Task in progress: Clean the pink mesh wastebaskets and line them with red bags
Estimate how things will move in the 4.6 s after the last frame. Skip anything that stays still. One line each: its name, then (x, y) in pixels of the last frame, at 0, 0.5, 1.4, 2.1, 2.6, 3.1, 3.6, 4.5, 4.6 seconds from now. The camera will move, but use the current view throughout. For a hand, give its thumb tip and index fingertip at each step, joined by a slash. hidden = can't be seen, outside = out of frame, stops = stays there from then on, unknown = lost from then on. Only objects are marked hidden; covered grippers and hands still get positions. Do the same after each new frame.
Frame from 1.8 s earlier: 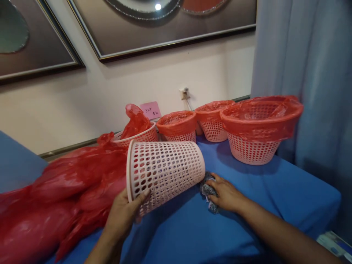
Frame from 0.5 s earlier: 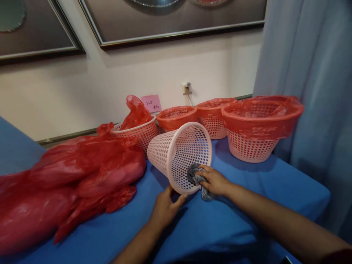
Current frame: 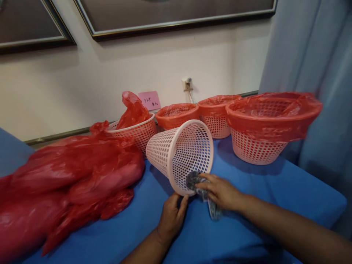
gray cleaning cloth: (202, 191) (203, 190) (204, 168) (198, 187) (195, 178) (200, 189) (197, 173) (204, 189) (205, 159)
left hand: (187, 196)/(189, 190) (178, 191)/(181, 191) (182, 190)/(185, 190) (189, 194)/(192, 194) (178, 190)/(182, 193) (187, 197)/(189, 192) (185, 196)/(187, 194) (176, 192)/(181, 195) (176, 191)/(179, 197)
right hand: (210, 190)/(196, 182) (207, 185)/(194, 180) (208, 176)/(198, 174) (201, 190)/(188, 184) (205, 184)/(192, 180) (200, 191)/(189, 184) (204, 181)/(194, 176) (204, 186)/(193, 181) (211, 169)/(202, 163)

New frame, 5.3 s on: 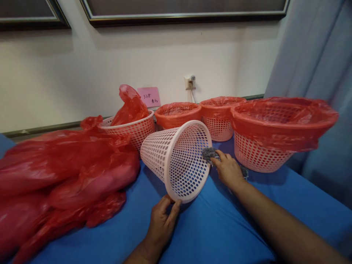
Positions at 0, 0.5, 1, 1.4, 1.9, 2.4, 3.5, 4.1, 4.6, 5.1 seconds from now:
gray cleaning cloth: (212, 156) (199, 180) (193, 188) (194, 182) (202, 170) (194, 182) hidden (191, 203) (201, 174) (201, 181)
left hand: (181, 200)/(183, 202) (181, 200)/(183, 202) (179, 203)/(183, 201) (179, 206)/(181, 207) (176, 202)/(179, 206) (189, 205)/(194, 197) (166, 197)/(169, 205) (182, 205)/(188, 207) (182, 204)/(183, 201) (177, 204)/(182, 199)
right hand: (217, 168)/(208, 163) (203, 187)/(194, 178) (208, 193)/(192, 185) (205, 193)/(192, 182) (213, 178)/(200, 173) (203, 195)/(191, 185) unknown

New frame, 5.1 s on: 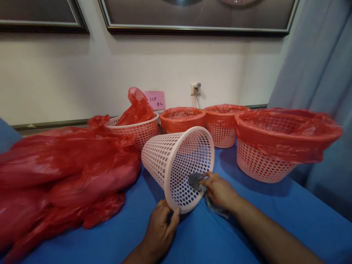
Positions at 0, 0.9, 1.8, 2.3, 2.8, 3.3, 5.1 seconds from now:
unlined pink mesh wastebasket: (179, 166) (181, 165) (182, 166) (181, 165) (179, 167) (181, 166) (173, 161)
gray cleaning cloth: (202, 187) (215, 160) (215, 156) (214, 148) (195, 207) (201, 180) (217, 204)
left hand: (178, 208)/(184, 204) (181, 208)/(185, 201) (180, 213)/(183, 203) (180, 208)/(184, 206) (177, 211)/(182, 205) (176, 207)/(182, 202) (173, 204)/(175, 198)
right hand: (211, 189)/(198, 182) (221, 171)/(211, 163) (219, 168)/(211, 159) (216, 148)/(211, 142) (199, 206)/(187, 203) (208, 188)/(200, 185) (204, 187)/(203, 191)

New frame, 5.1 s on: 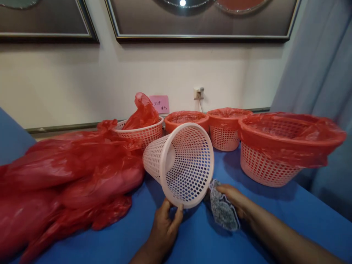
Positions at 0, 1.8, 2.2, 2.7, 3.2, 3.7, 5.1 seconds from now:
gray cleaning cloth: (223, 207) (207, 183) (196, 166) (202, 190) (165, 180) (221, 184) (208, 187)
right hand: (210, 190)/(209, 194) (214, 194)/(203, 187) (196, 156)/(192, 148) (208, 195)/(200, 192) (173, 196)/(164, 184) (217, 172)/(214, 171) (217, 189)/(207, 188)

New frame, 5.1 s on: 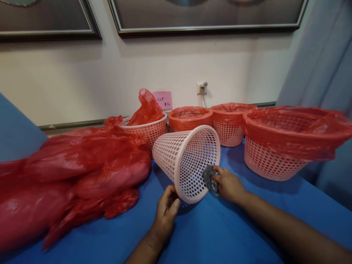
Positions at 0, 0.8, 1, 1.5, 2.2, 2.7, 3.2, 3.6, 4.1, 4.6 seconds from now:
unlined pink mesh wastebasket: (187, 161) (187, 158) (185, 161) (187, 160) (188, 159) (196, 147) (209, 153) (218, 158) stops
gray cleaning cloth: (211, 180) (195, 193) (202, 151) (203, 185) (217, 224) (216, 230) (194, 242) (191, 242) (203, 237) (203, 237)
empty red plastic bag: (93, 211) (93, 211) (93, 211) (93, 211) (93, 211) (93, 211) (93, 211) (93, 211) (105, 217) (127, 222)
left hand: (179, 197)/(183, 196) (186, 200)/(185, 192) (187, 198)/(187, 193) (187, 196)/(186, 193) (185, 195)/(184, 196) (179, 162)/(175, 169) unknown
right hand: (220, 182)/(211, 181) (189, 178)/(184, 170) (203, 140)/(200, 136) (209, 191)/(202, 185) (212, 222)/(204, 217) (209, 217)/(199, 210) (205, 233)/(182, 218) (194, 228)/(178, 216) outside (151, 246)/(151, 217)

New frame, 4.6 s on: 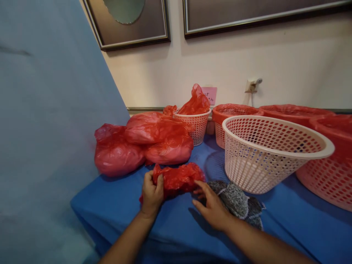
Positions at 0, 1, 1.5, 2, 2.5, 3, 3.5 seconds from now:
empty red plastic bag: (175, 180) (173, 180) (173, 183) (170, 186) (160, 206) (171, 202) (184, 226)
left hand: (162, 174)/(159, 176) (124, 166)/(120, 172) (156, 189)/(147, 179) (189, 190)/(191, 192) (191, 201)/(191, 193) (157, 188)/(156, 203) (199, 207)/(208, 212)
right hand: (194, 201)/(193, 183) (222, 167)/(219, 166) (221, 169)/(217, 167) (207, 192)/(201, 185) (209, 183)/(209, 191) (213, 181)/(208, 183) (213, 182)/(208, 183)

